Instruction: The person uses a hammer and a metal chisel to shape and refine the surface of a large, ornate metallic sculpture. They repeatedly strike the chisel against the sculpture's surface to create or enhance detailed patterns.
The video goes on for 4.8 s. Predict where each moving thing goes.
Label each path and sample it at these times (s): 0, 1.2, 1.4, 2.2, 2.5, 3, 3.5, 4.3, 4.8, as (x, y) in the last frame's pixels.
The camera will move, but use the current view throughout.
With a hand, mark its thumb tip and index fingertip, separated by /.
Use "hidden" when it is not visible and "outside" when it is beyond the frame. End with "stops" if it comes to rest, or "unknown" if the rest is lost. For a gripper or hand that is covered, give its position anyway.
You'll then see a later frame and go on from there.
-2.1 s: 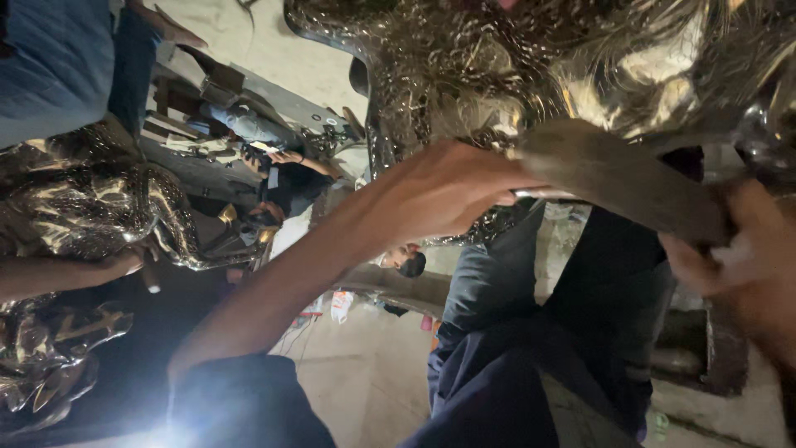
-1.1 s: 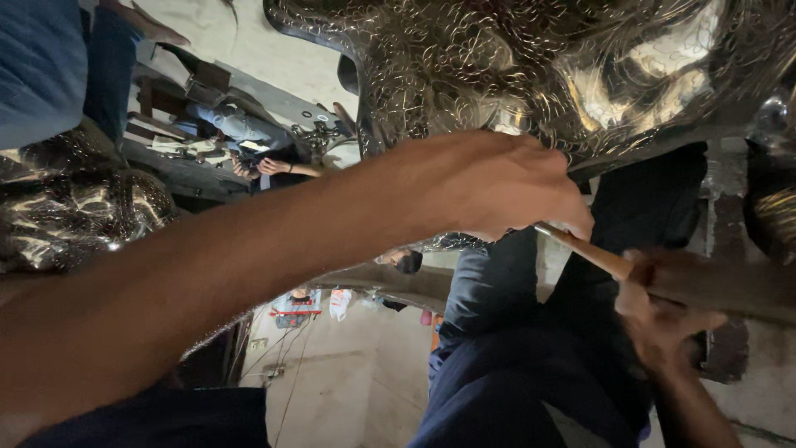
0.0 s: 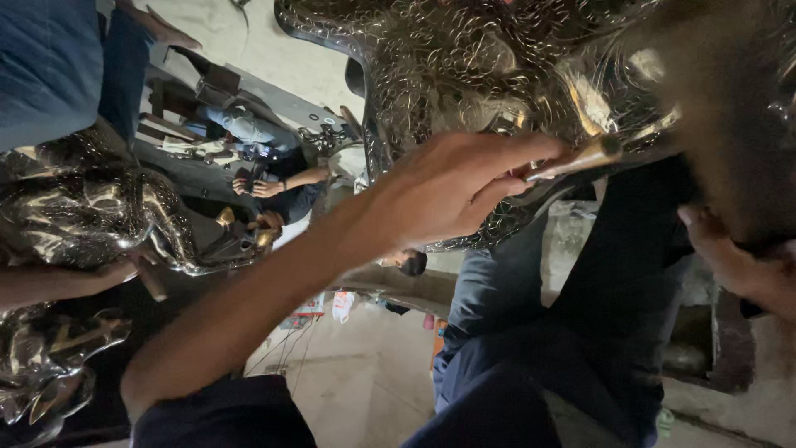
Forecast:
small metal chisel with tan handle: (570, 163) (503, 129) (521, 132) hidden hidden (458, 143) (428, 238) hidden hidden
flat dark wooden hammer bar: (734, 124) (544, 80) outside outside outside outside outside (483, 163) (485, 168)
left hand: (529, 182)/(563, 156) (489, 169)/(500, 122) (500, 179)/(511, 131) outside outside (465, 183)/(460, 151) (451, 229)/(422, 236) (457, 221)/(427, 223) (455, 224)/(430, 223)
right hand: (731, 182)/(710, 174) (647, 142)/(678, 97) (695, 144)/(733, 98) (729, 173)/(774, 142) (756, 166)/(782, 143) (751, 118)/(794, 138) (742, 105)/(793, 109) (646, 116)/(688, 85) (645, 120)/(682, 73)

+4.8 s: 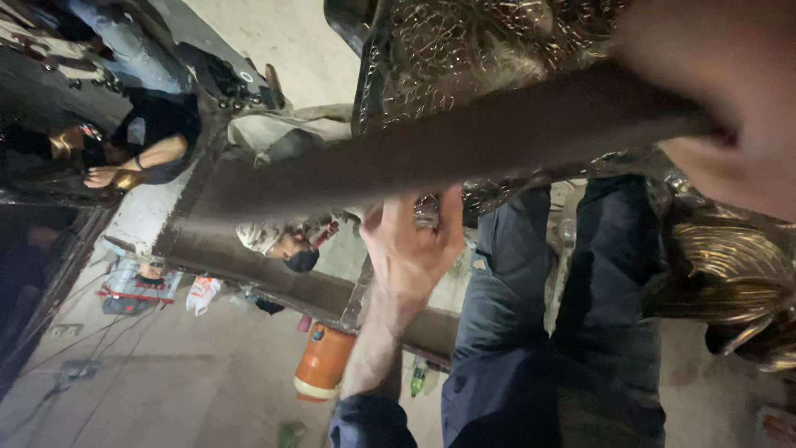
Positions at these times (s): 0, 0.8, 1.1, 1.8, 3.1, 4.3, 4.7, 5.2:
small metal chisel with tan handle: hidden (559, 162) (564, 174) (474, 131) (556, 142) (539, 186) (534, 205) (551, 177)
flat dark wooden hammer bar: (466, 143) (668, 80) (722, 180) (541, 72) (701, 131) (606, 189) (624, 225) (632, 158)
left hand: (452, 179)/(434, 166) (488, 160)/(556, 142) (489, 164)/(559, 157) (469, 158)/(469, 126) (511, 163)/(545, 140) (495, 176)/(540, 171) (481, 180)/(540, 192) (501, 173)/(550, 155)
right hand: (624, 130)/(664, 96) (636, 180)/(668, 146) (625, 191)/(646, 176) (626, 136)/(652, 109) (606, 184)/(623, 169) (571, 232)/(580, 236) (557, 236)/(567, 243) (575, 231)/(597, 231)

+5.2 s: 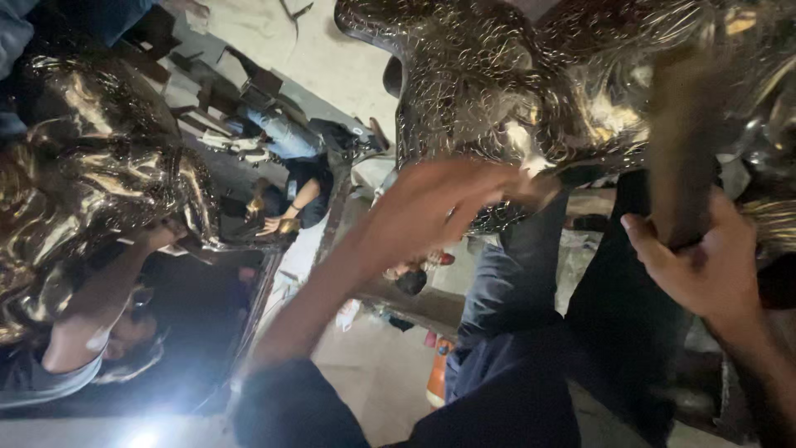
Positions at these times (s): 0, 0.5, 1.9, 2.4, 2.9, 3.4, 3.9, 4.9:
small metal chisel with tan handle: (530, 190) hidden (497, 127) (508, 140) (518, 152) (525, 136) (516, 136) (498, 135)
flat dark wooden hammer bar: (684, 143) outside (610, 77) (521, 145) (603, 147) (681, 103) (572, 136) (641, 46)
left hand: (489, 193)/(520, 174) outside (480, 160)/(480, 124) (467, 170)/(446, 150) (488, 175)/(507, 138) (488, 171)/(508, 134) (473, 162)/(472, 137) (478, 166)/(481, 130)
right hand: (632, 228)/(658, 225) (701, 202)/(714, 233) (688, 121)/(712, 115) (662, 105)/(686, 94) (738, 101)/(736, 115) outside/(748, 150) (707, 88)/(686, 109) (701, 139)/(700, 113)

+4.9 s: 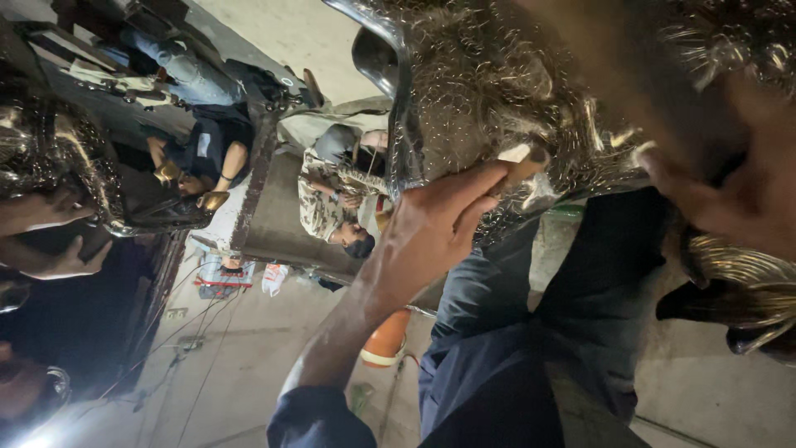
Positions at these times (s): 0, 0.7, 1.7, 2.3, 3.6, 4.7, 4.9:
small metal chisel with tan handle: (519, 174) (531, 195) (485, 181) (454, 198) (492, 199) (551, 222) (529, 202)
flat dark wooden hammer bar: (634, 81) (623, 158) (544, 135) (514, 150) (546, 168) (641, 214) (643, 199)
left hand: (493, 201)/(502, 167) (490, 215)/(526, 187) (477, 206)/(478, 170) (464, 208)/(459, 192) (476, 214)/(479, 194) (467, 223)/(533, 213) (482, 206)/(530, 188)
right hand: (670, 179)/(675, 156) (633, 211)/(664, 201) (645, 176)/(656, 135) (654, 168)/(641, 128) (630, 198)/(633, 160) (617, 242)/(637, 245) (621, 244)/(638, 243)

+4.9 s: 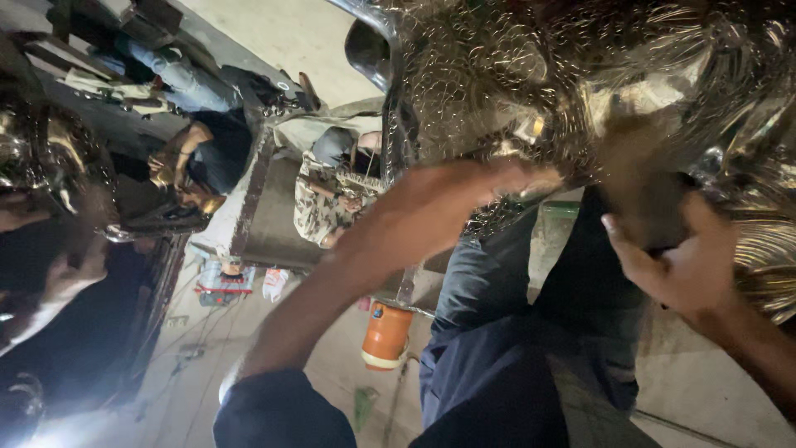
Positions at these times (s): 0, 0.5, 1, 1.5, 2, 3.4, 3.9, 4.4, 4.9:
small metal chisel with tan handle: (529, 187) (534, 174) (510, 179) (448, 202) (472, 193) (510, 188) (504, 197) (455, 196) hidden
flat dark wooden hammer bar: (643, 184) (755, 143) (629, 96) (482, 140) (536, 128) (706, 109) (725, 145) (548, 149) (578, 161)
left hand: (481, 193)/(529, 173) (488, 198)/(524, 169) (483, 203)/(493, 176) (461, 208)/(443, 196) (465, 207)/(464, 194) (477, 213)/(498, 180) (470, 215)/(483, 190) (455, 215)/(458, 199) (457, 218)/(456, 201)
right hand: (623, 230)/(640, 229) (644, 181)/(659, 158) (630, 183)/(641, 150) (649, 172)/(651, 133) (655, 188)/(655, 147) (658, 189)/(673, 176) (653, 192)/(659, 165) (679, 172)/(679, 136) (691, 187)/(688, 151)

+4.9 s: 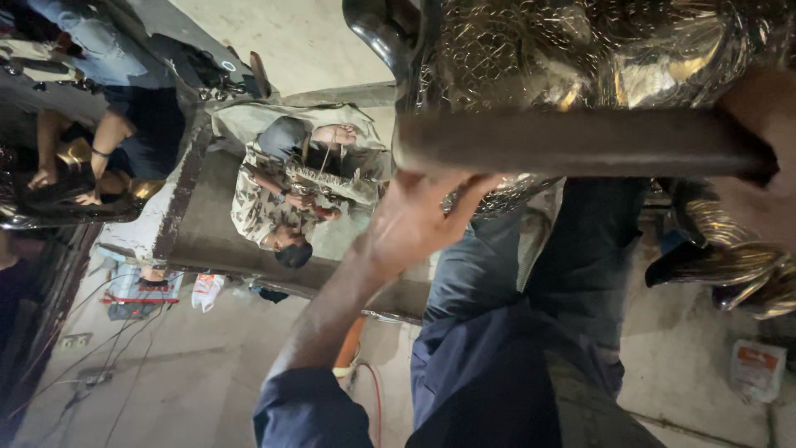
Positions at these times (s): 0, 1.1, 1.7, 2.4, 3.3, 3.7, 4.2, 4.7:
small metal chisel with tan handle: hidden (515, 175) (523, 179) (532, 184) (479, 174) (560, 184) (544, 200) (551, 181)
flat dark wooden hammer bar: (585, 143) (638, 112) (618, 166) (652, 160) (536, 75) outside (666, 157) (789, 103)
left hand: (495, 186)/(496, 166) (488, 186)/(505, 176) (506, 192)/(544, 168) (508, 179)/(552, 164) (482, 191)/(481, 174) (491, 184)/(533, 174) (503, 194)/(542, 197) (503, 183)/(536, 178)
right hand: (697, 166)/(690, 133) (689, 173)/(676, 148) (691, 204)/(677, 180) (721, 185)/(690, 179) (769, 76)/(721, 80) (740, 172)/(708, 164) (722, 208)/(707, 195) (748, 191)/(739, 180)

